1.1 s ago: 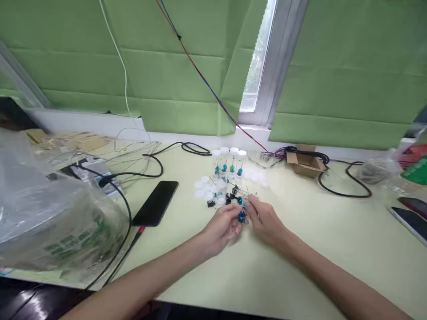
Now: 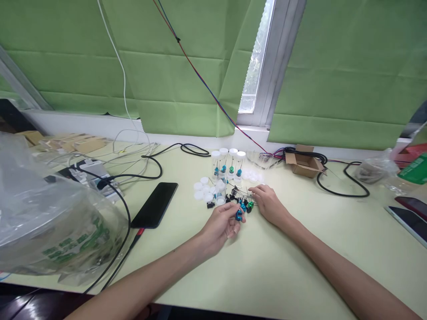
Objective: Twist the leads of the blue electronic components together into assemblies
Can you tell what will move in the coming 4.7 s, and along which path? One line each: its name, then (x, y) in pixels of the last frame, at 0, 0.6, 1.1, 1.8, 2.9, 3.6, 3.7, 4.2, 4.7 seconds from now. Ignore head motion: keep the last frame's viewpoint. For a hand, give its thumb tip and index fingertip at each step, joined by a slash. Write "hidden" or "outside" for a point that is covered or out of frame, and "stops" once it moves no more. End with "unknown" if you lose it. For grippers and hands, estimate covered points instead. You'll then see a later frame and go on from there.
right hand: (255, 195)/(247, 192) (256, 195)/(248, 192) (248, 186)/(242, 185) (240, 186)/(241, 188) (251, 188)/(244, 189) (257, 194)/(256, 200) (257, 193)/(257, 199) (262, 192)/(258, 190) (260, 198)/(251, 199)

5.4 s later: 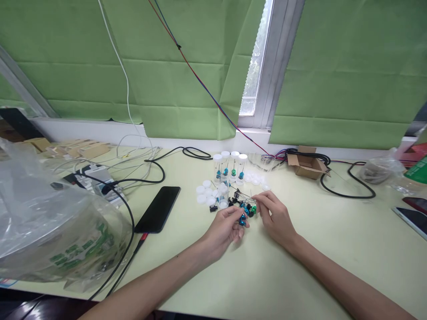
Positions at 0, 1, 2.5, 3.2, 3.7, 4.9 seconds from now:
thin silver wire lead: hidden (258, 198) (252, 203) (249, 207) stops
right hand: (262, 201)/(251, 201) (263, 196)/(256, 195) (258, 198)/(256, 200) (252, 205)/(251, 210) (251, 206)/(250, 211) (250, 208)/(248, 214)

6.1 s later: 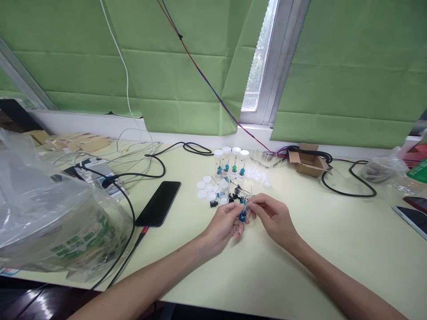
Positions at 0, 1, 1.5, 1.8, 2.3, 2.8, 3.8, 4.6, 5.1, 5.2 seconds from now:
right hand: (253, 206)/(250, 210) (254, 202)/(251, 208) (254, 206)/(250, 211) (254, 206)/(251, 212) (255, 201)/(252, 206) (255, 196)/(253, 203) (254, 197)/(253, 203) (253, 206)/(250, 211) stops

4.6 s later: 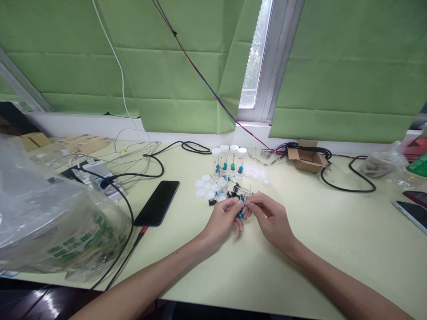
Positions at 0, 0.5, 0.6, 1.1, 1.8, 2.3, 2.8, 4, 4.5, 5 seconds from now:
right hand: (250, 204)/(247, 209) (251, 206)/(244, 211) (251, 206)/(244, 212) (249, 207)/(245, 214) (250, 205)/(244, 200) (251, 206)/(242, 202) (249, 207)/(243, 203) (252, 204)/(251, 213) (254, 200)/(243, 202) (253, 204)/(244, 208)

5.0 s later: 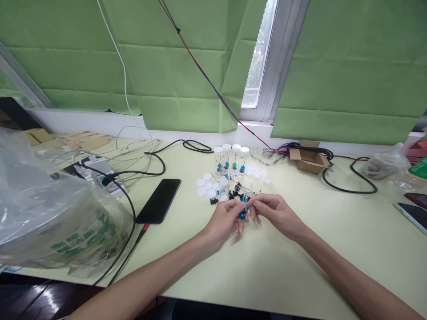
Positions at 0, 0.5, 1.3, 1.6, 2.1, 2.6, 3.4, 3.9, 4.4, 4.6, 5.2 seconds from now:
right hand: (256, 203)/(246, 207) (253, 206)/(247, 207) (251, 208)/(255, 216) (249, 209)/(258, 219) (251, 206)/(252, 213) (254, 209)/(243, 206) (252, 209)/(246, 206) (251, 209)/(250, 207) (253, 206)/(255, 214) (254, 205)/(257, 217) (256, 202)/(255, 210)

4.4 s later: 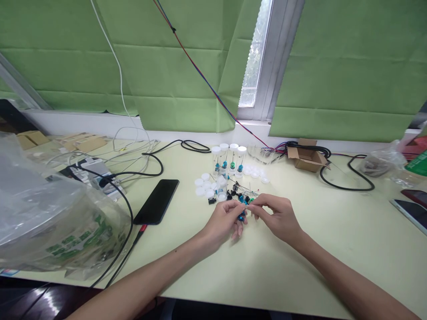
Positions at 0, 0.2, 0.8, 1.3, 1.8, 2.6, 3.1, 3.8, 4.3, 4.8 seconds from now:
blue electronic component with wire leads: (242, 216) (241, 215) (237, 208) (238, 199) (238, 199) (239, 206) (239, 209) stops
left hand: (249, 204)/(248, 214) (247, 203)/(245, 214) (241, 194)/(241, 207) (247, 199)/(242, 200) (247, 200)/(246, 198) (243, 197)/(245, 206) stops
right hand: (250, 205)/(252, 214) (251, 204)/(254, 216) (253, 201)/(252, 209) (256, 197)/(254, 204) (257, 198)/(254, 205) (252, 202)/(246, 198) (255, 207)/(246, 201) (254, 208)/(250, 204) (252, 208)/(252, 213) (252, 203)/(254, 214)

